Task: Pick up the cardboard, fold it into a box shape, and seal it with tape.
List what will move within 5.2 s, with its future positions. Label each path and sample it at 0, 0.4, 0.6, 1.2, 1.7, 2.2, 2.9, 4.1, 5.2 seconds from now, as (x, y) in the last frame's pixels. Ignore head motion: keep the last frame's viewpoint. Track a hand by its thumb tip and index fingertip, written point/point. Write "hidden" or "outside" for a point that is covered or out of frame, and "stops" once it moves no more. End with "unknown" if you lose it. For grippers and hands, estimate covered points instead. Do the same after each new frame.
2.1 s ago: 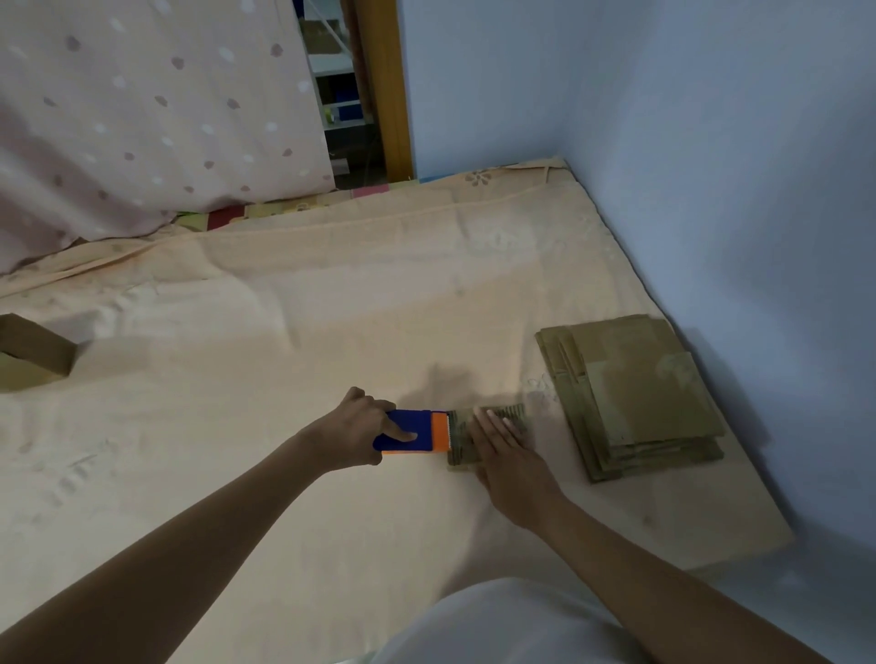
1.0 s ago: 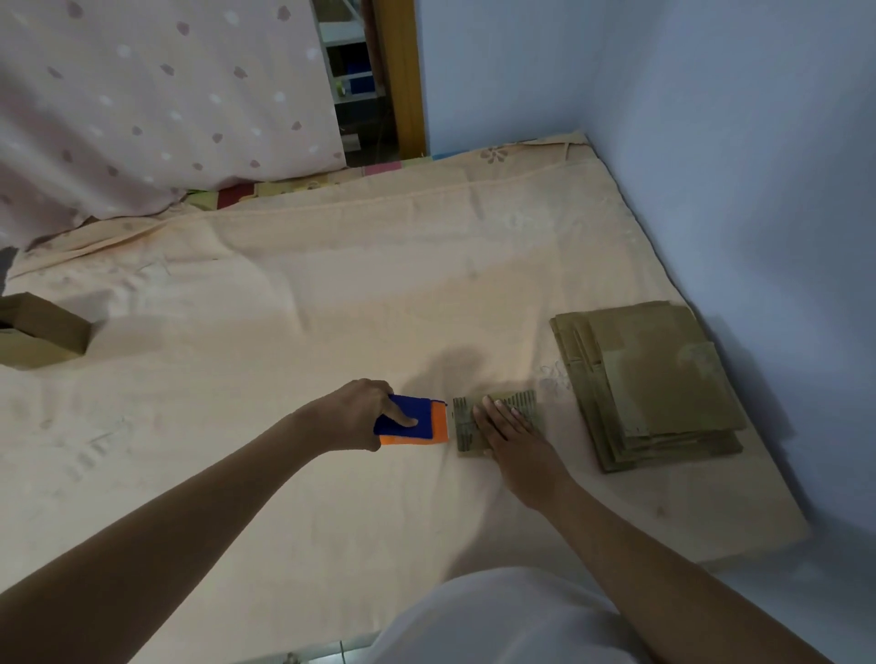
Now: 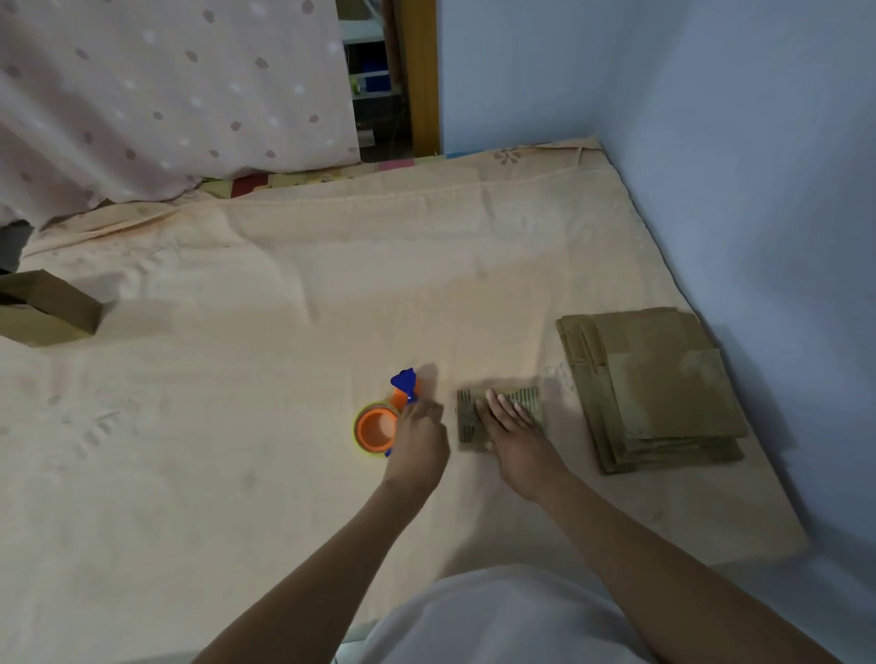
blue and orange tape dispenser: (387, 415) (388, 415) (388, 415) (388, 415) (388, 415) (388, 415) (388, 415) (386, 413) (400, 374)
small printed cardboard box: (498, 418) (498, 418) (499, 418) (498, 418) (499, 419) (499, 413) (488, 394) (493, 384) (493, 384)
left hand: (425, 436)/(438, 430) (466, 417)/(468, 412) (466, 408)/(468, 417) (477, 399)/(453, 426) (469, 399)/(455, 424) (479, 391)/(473, 412) (468, 387)/(466, 386) (419, 402)/(408, 398) (391, 401)/(383, 361)
right hand: (493, 431)/(486, 390) (502, 440)/(485, 393) (505, 437)/(482, 396) (519, 400)/(529, 422) (529, 402)/(536, 412) (497, 372)/(515, 386) (500, 402)/(499, 396) (528, 367)/(522, 387) (541, 357)/(535, 355)

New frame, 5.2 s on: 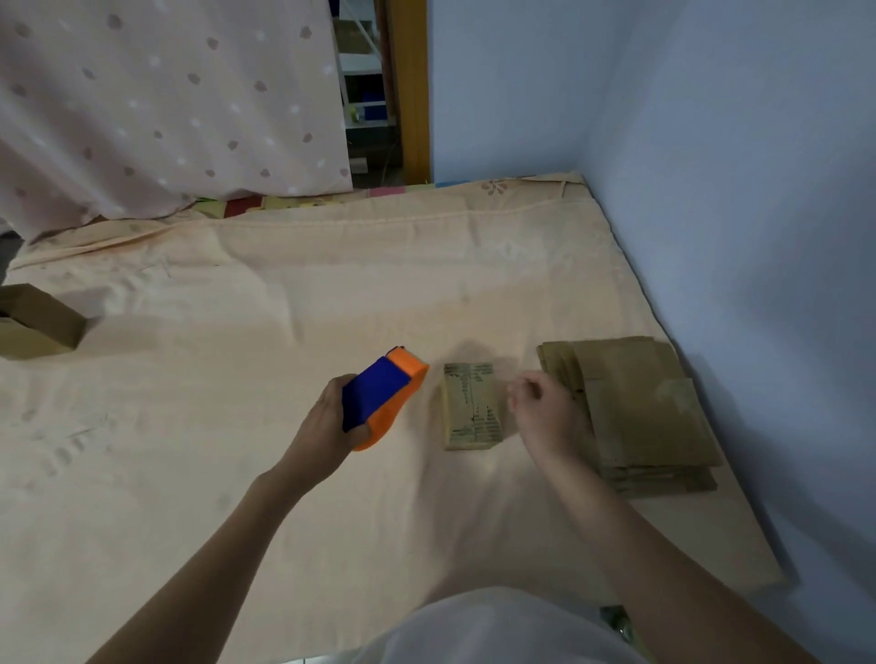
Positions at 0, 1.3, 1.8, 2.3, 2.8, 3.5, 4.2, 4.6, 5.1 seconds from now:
blue and orange tape dispenser: (379, 397) (424, 412) (436, 408) (443, 418) (439, 424) (427, 421) (398, 433) (401, 433) (400, 440)
left hand: (368, 424)/(362, 383) (391, 434)/(415, 397) (401, 431)/(426, 390) (430, 443)/(435, 400) (410, 457)/(431, 416) (393, 451)/(418, 413) (356, 457)/(390, 429) (360, 456)/(393, 430) (361, 461)/(396, 436)
right hand: (518, 383)/(512, 381) (473, 407)/(474, 406) (483, 389)/(483, 395) (497, 395)/(494, 397) (489, 415)/(486, 412) (491, 427)/(487, 422) (516, 433)/(522, 436) stops

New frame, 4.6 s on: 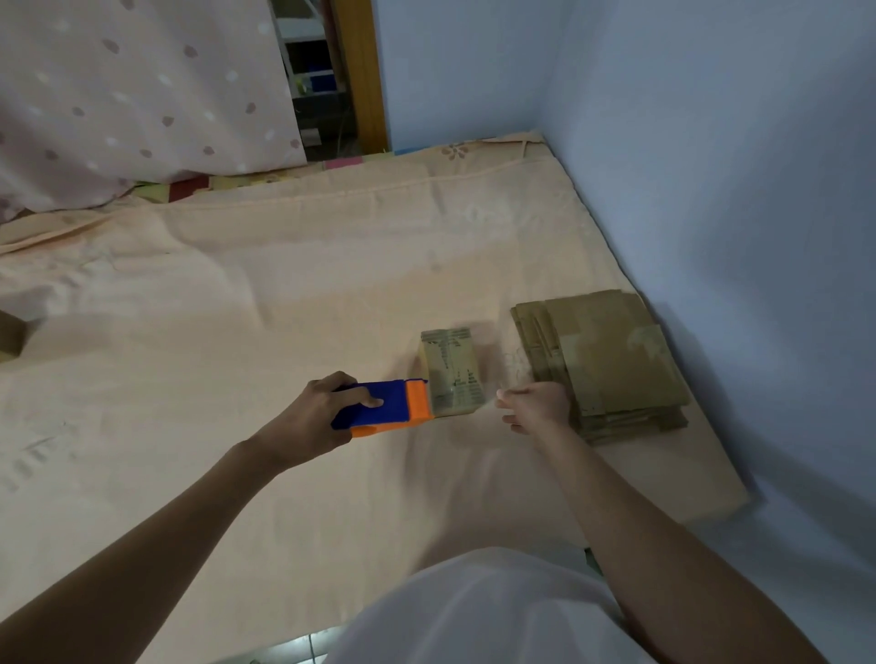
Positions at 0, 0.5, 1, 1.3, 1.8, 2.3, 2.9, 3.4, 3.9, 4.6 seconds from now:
blue and orange tape dispenser: (383, 405) (383, 412) (383, 414) (385, 416) (386, 415) (387, 415) (362, 415) (375, 414) (353, 416) (347, 415)
left hand: (343, 431)/(374, 402) (345, 436)/(378, 408) (346, 434)/(377, 409) (349, 435)/(379, 412) (357, 430)/(382, 405) (358, 431)/(385, 405) (319, 437)/(356, 412) (356, 425)/(386, 402) (360, 409)/(369, 405) (389, 427)/(387, 430)
right hand: (500, 394)/(503, 396) (499, 395)/(501, 398) (483, 398)/(488, 404) (481, 400)/(488, 403) (450, 391)/(471, 394) (433, 399)/(441, 335) stops

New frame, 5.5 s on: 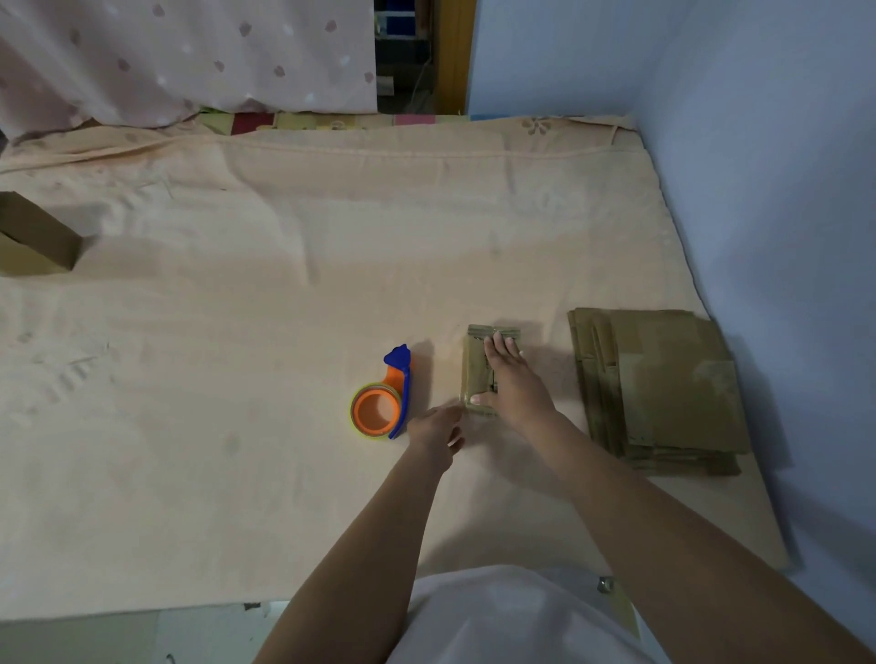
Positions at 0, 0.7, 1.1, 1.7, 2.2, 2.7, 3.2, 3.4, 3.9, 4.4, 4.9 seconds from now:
left hand: (467, 409)/(460, 412) (473, 381)/(458, 408) (455, 392)/(459, 382) (453, 406)/(476, 376) (464, 408)/(477, 377) (466, 411)/(478, 383) (468, 410)/(482, 378) (458, 401)/(480, 369) (483, 405)/(481, 389) (441, 433)/(458, 393) (459, 440)/(464, 410)
right hand: (473, 393)/(492, 333) (478, 387)/(494, 332) (532, 387)/(517, 347) (532, 412)/(518, 377) (521, 414)/(517, 381) (518, 410)/(516, 380) (521, 407)/(514, 382) (532, 405)/(517, 384) (509, 410)/(512, 378) (525, 414)/(517, 383) (494, 409)/(511, 383)

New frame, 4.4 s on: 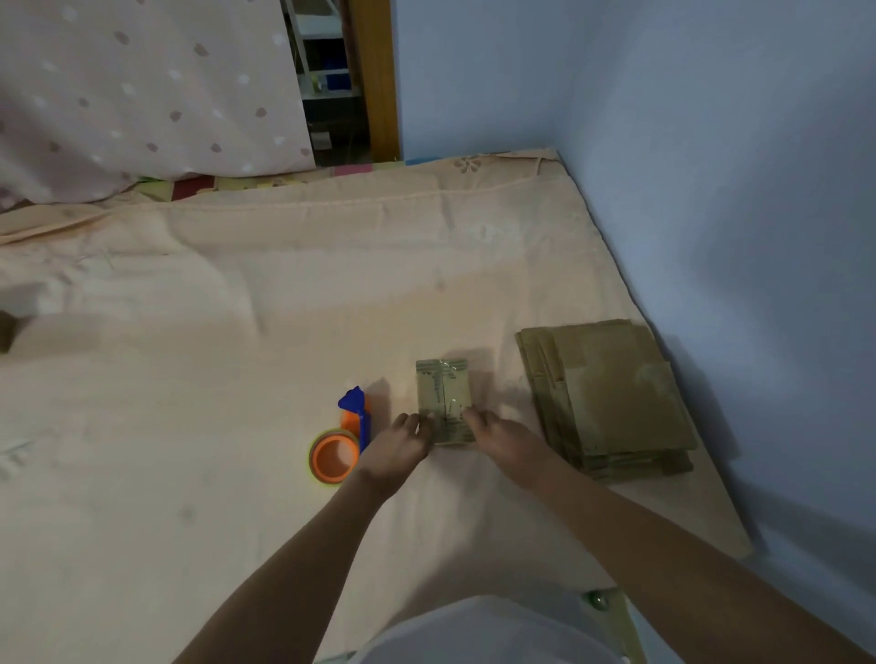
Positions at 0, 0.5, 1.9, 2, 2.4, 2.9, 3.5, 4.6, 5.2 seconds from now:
blue and orange tape dispenser: (342, 440) (342, 440) (342, 440) (342, 440) (342, 440) (342, 440) (342, 440) (341, 439) (343, 417)
small printed cardboard box: (445, 401) (447, 400) (444, 399) (441, 398) (445, 407) (441, 407) (446, 415) (434, 421) (434, 421)
left hand: (402, 470)/(416, 428) (421, 476)/(422, 444) (410, 412)/(420, 392) (423, 399)/(433, 362) (429, 385)/(432, 367) (389, 442)/(401, 427) (436, 392)/(441, 390) (373, 463)/(356, 457) (344, 448)/(318, 425)
right hand: (482, 439)/(471, 410) (450, 439)/(465, 411) (486, 454)/(499, 431) (473, 468)/(467, 467) (448, 437)/(447, 436) (467, 408)/(465, 402) (458, 426)/(453, 423) (476, 398)/(470, 413) (485, 386)/(477, 381)

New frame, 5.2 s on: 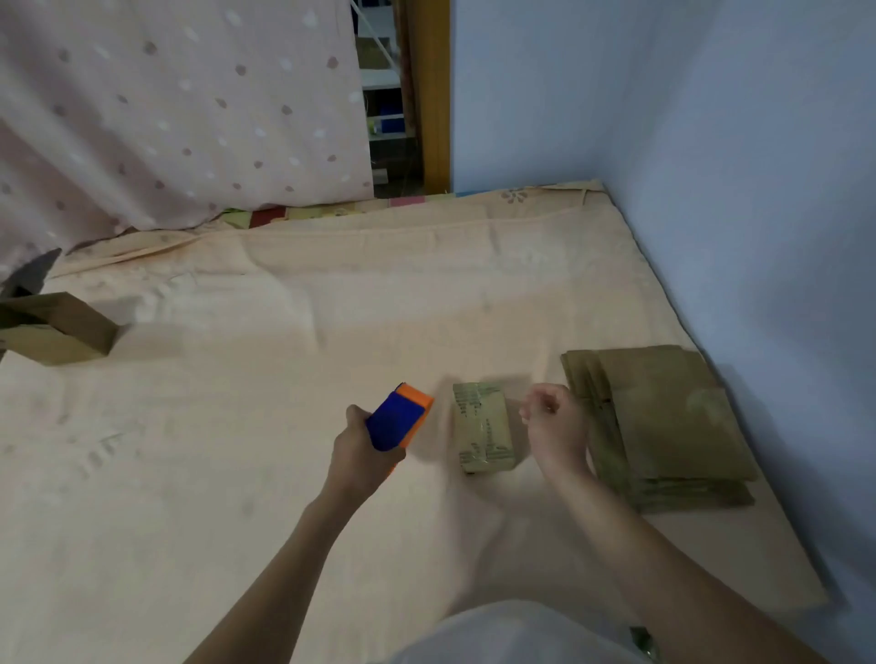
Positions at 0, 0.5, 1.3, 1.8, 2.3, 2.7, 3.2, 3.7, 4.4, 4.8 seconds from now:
blue and orange tape dispenser: (396, 422) (441, 420) (445, 469) (452, 487) (441, 479) (444, 469) (422, 458) (421, 464) (429, 465) (430, 465)
left hand: (396, 451)/(373, 429) (436, 451)/(419, 407) (416, 493)/(433, 446) (420, 514)/(439, 472) (408, 507)/(427, 470) (419, 504)/(431, 463) (386, 489)/(414, 455) (389, 492)/(420, 453) (401, 491)/(427, 453) (402, 489)/(428, 454)
right hand: (532, 399)/(524, 394) (482, 385)/(472, 396) (499, 454)/(490, 454) (514, 476)/(502, 469) (504, 469)/(496, 464) (506, 466)/(500, 464) (520, 444)/(526, 446) (519, 450)/(524, 454) (517, 453)/(522, 453) (524, 448)/(531, 451)

